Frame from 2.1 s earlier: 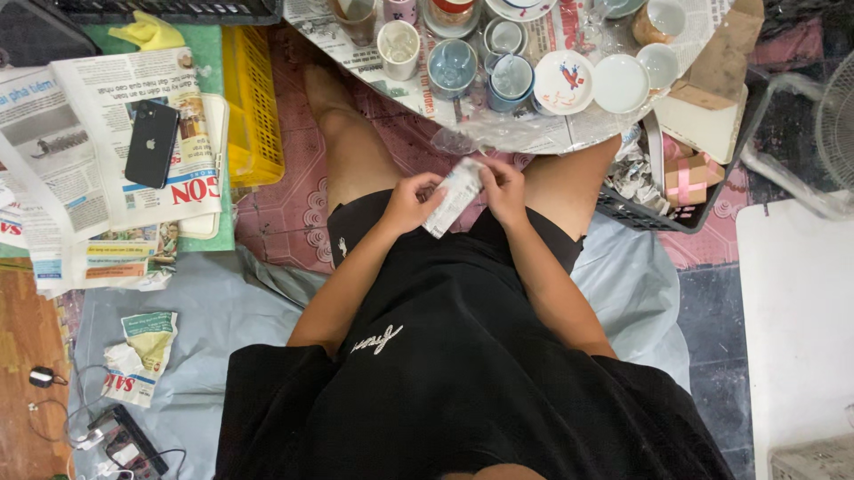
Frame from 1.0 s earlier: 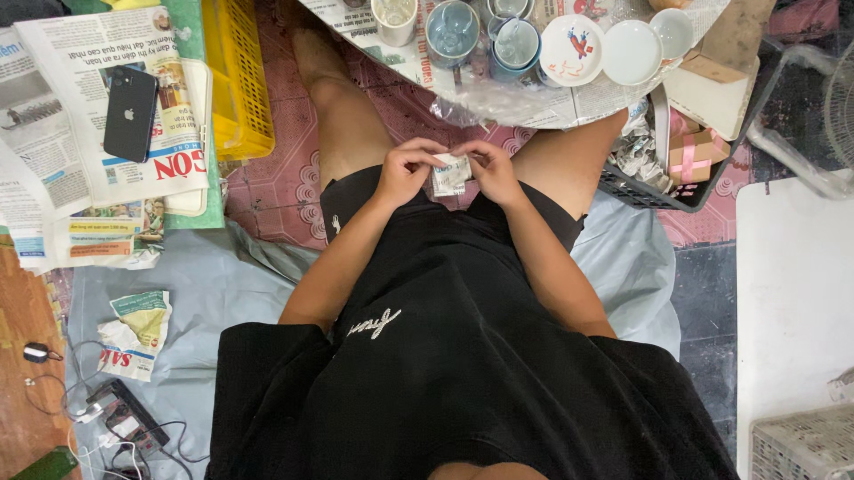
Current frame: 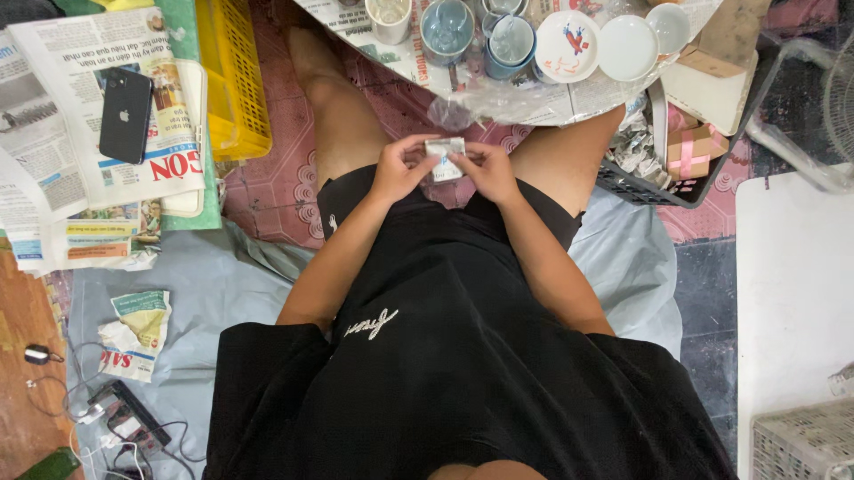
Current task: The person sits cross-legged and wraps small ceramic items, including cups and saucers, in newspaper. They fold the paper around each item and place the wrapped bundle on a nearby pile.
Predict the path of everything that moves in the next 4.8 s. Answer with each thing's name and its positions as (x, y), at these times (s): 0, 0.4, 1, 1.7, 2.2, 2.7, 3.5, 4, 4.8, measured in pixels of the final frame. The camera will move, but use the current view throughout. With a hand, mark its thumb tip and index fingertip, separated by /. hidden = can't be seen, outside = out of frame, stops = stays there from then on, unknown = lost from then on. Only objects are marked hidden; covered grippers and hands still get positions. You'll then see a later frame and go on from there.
left hand: (436, 158)/(437, 141) (436, 161)/(442, 146) (437, 153)/(437, 141) outside unknown
right hand: (453, 158)/(449, 150) (455, 159)/(453, 147) (457, 150)/(456, 133) (458, 147)/(452, 119) (436, 127)/(424, 106) (459, 120)/(447, 97) (586, 27)/(582, 4) outside outside

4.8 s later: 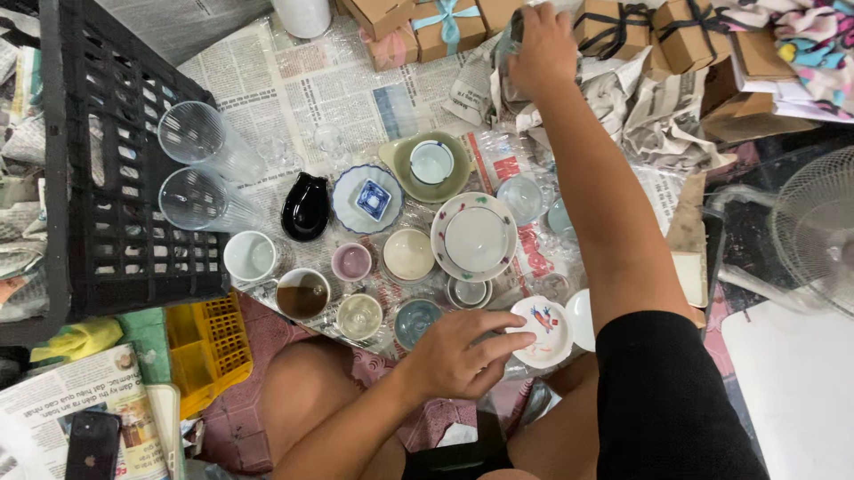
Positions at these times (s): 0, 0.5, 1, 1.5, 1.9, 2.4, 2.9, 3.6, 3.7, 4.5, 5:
long newspaper sheet with blue headline: (512, 51) (513, 45) (592, 56) (486, 337) (463, 331) (504, 338) (522, 356) (554, 341) (574, 334) (607, 275) (599, 321)
clear drinking glass: hidden hidden hidden hidden hidden hidden hidden (428, 337) (425, 336) (383, 317) (382, 242)
left hand: (503, 351)/(527, 338) (501, 350)/(509, 336) (485, 338)/(478, 320) (485, 370)/(447, 294) (455, 321)/(448, 288) (440, 319)/(478, 306) (417, 311)/(464, 295) (383, 297)/(423, 274) (380, 295)/(419, 271) (355, 297)/(392, 268) (317, 209)/(365, 186)
right hand: (510, 56)/(528, 8) (515, 54)/(536, 15) (613, 29)/(599, 37) (508, 351)/(501, 308) (493, 375)/(543, 306) (560, 307)/(545, 283) (612, 322)/(596, 288) (694, 311)/(670, 272) (718, 307)/(694, 266) (819, 287)/(790, 240) (782, 280)/(781, 240)

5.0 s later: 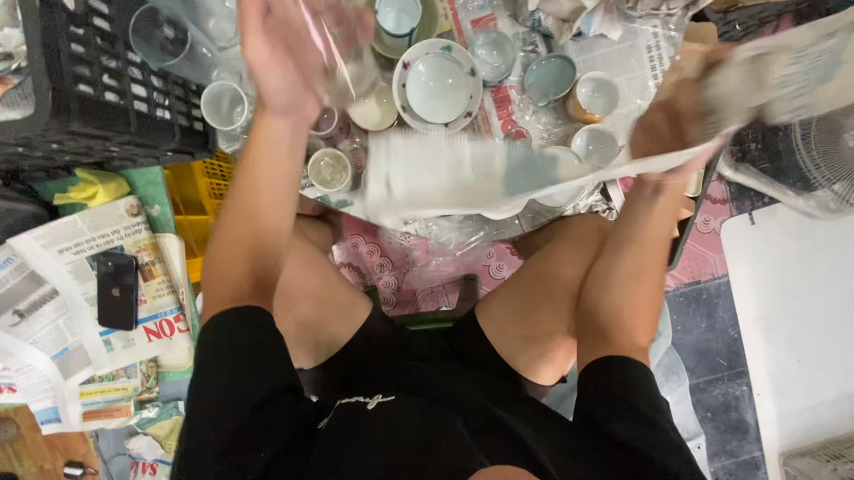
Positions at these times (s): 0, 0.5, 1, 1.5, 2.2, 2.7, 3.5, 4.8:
long newspaper sheet with blue headline: (560, 163) (475, 207) (496, 146) (481, 103) (403, 206) (387, 268) (350, 285) (388, 210)
clear drinking glass: (339, 56) outside outside hidden hidden hidden hidden hidden
left hand: outside outside (479, 14)/outside unknown
right hand: (741, 97)/(739, 46) (582, 116)/(576, 76) (537, 120)/(540, 77) (522, 121)/(550, 64) (423, 200)/(427, 166) (392, 217)/(387, 199) (400, 197)/(389, 184) (418, 175)/(427, 144)

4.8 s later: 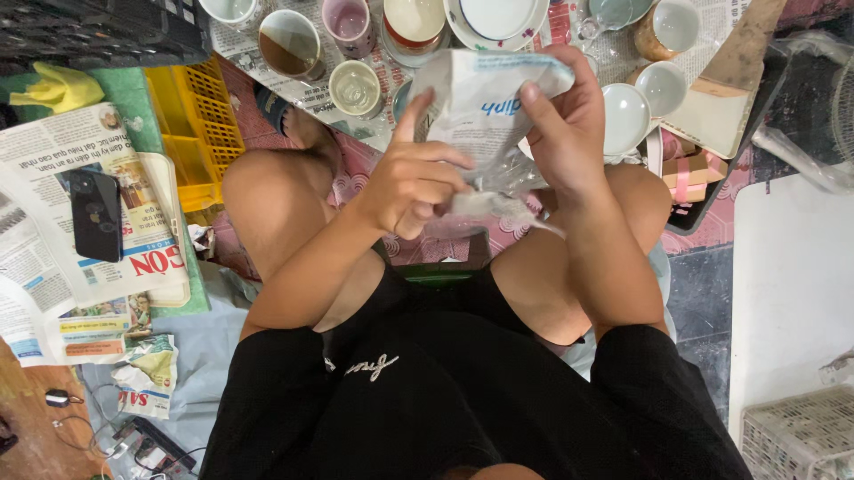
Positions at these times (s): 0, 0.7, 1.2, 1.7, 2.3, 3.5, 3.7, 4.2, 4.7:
long newspaper sheet with blue headline: (491, 127) (475, 150) (424, 117) (373, 123) (427, 172) (485, 114) (492, 101) (466, 169) (452, 157)
left hand: (433, 198)/(431, 208) (451, 144)/(451, 111) (384, 91)/(384, 69) (335, 74)/(353, 57) (430, 142)/(452, 113) (435, 137)/(433, 118) (439, 139)/(429, 134) (431, 142)/(429, 145) (407, 141)/(428, 110)
right hand: (529, 89)/(543, 53) (501, 134)/(574, 67) (447, 194)/(473, 89) (456, 207)/(444, 185) (466, 167)/(457, 174) (493, 115)/(492, 112) (503, 107)/(502, 105) (478, 151)/(476, 120) (482, 142)/(479, 105)

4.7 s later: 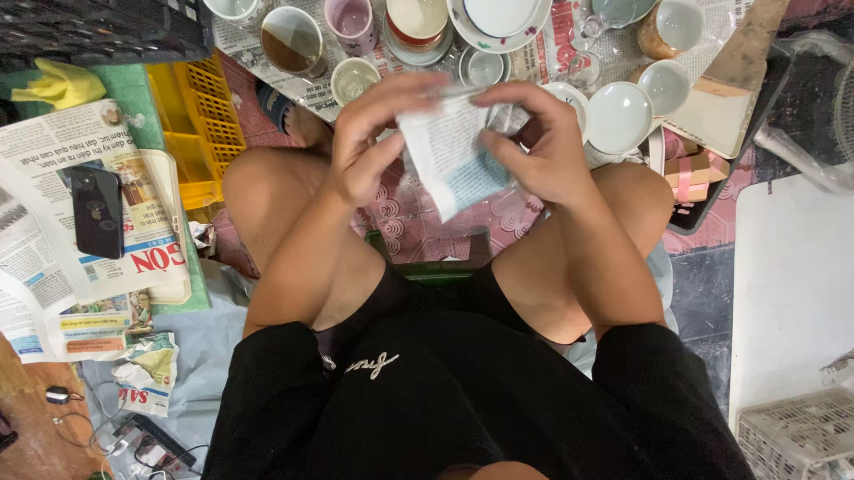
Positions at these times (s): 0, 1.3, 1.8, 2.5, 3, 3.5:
long newspaper sheet with blue headline: (456, 153) (463, 134) (453, 135) (476, 122) (475, 132) (459, 119)
left hand: (411, 137)/(433, 106) (424, 133)/(440, 109) (394, 137)/(427, 137) (455, 129)/(457, 103) (448, 118)/(463, 102) (425, 125)/(449, 117)
right hand: (486, 138)/(484, 101) (502, 118)/(500, 106) (483, 127)/(484, 107) (475, 127)/(503, 57) (495, 115)/(485, 89) (481, 118)/(476, 91)

